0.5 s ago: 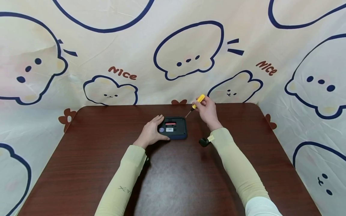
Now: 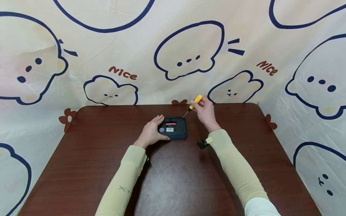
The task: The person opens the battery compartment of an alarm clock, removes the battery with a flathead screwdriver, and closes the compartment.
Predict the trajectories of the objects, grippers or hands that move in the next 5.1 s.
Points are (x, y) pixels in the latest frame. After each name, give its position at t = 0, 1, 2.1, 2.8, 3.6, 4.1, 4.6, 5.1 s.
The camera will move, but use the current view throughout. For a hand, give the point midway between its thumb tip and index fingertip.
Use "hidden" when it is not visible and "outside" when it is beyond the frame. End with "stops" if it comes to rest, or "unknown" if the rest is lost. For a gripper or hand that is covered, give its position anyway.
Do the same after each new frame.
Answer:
yellow-handled screwdriver: (192, 106) (184, 111) (177, 111) (180, 113) (186, 114) (188, 114) (183, 114) (185, 115)
right hand: (188, 101) (180, 105) (171, 111) (174, 109) (185, 109) (187, 109) (180, 109) (182, 109)

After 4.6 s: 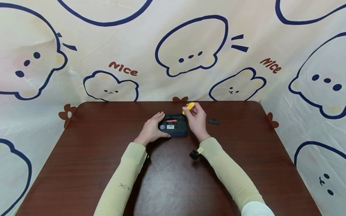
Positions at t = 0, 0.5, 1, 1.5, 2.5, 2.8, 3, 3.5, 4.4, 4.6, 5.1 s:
yellow-handled screwdriver: (184, 112) (186, 112) (186, 111) (187, 112) (193, 109) (195, 109) (197, 110) (203, 110) (212, 112) (213, 113) (219, 115)
right hand: (182, 107) (184, 107) (185, 106) (185, 107) (192, 103) (194, 103) (196, 103) (202, 103) (209, 105) (211, 105) (218, 106)

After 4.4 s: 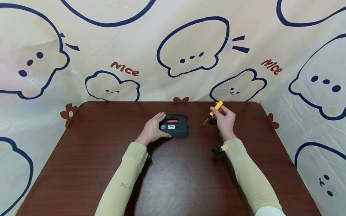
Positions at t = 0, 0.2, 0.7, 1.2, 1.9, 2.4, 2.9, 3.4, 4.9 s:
yellow-handled screwdriver: (212, 113) (214, 114) (219, 116) (224, 117) (228, 120) (228, 123) (227, 125) stops
right hand: (210, 105) (212, 105) (219, 107) (224, 109) (225, 112) (223, 116) (223, 119) stops

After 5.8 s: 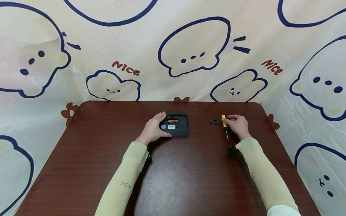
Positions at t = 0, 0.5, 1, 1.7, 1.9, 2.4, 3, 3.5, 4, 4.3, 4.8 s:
right hand: (222, 118) (220, 114) (217, 111) (210, 110) (207, 110) (201, 109) (194, 111) (190, 111) (186, 113) (184, 114) (180, 115)

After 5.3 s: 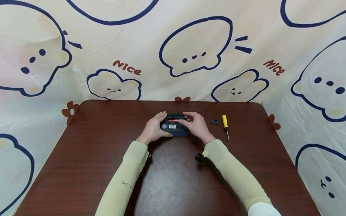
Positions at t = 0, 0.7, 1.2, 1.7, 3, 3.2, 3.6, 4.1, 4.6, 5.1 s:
red battery: (174, 121) (174, 121) (174, 121) (173, 120) (172, 119) (172, 118) (172, 118) (173, 119) (174, 116) (178, 114)
right hand: (178, 117) (174, 121) (173, 121) (173, 121) (168, 117) (168, 116) (166, 118) (168, 119) (170, 116) (174, 113)

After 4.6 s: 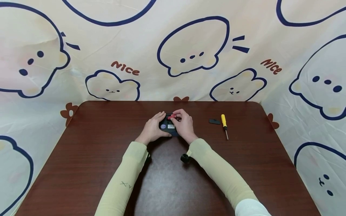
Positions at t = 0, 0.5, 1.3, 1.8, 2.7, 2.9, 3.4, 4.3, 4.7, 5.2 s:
red battery: (173, 116) (176, 114) (182, 112) (186, 111) (194, 111) (195, 110) (200, 110) (208, 111) (210, 111) (214, 112)
right hand: (169, 116) (172, 113) (180, 112) (185, 110) (192, 110) (194, 109) (198, 109) (206, 110) (208, 110) (213, 110)

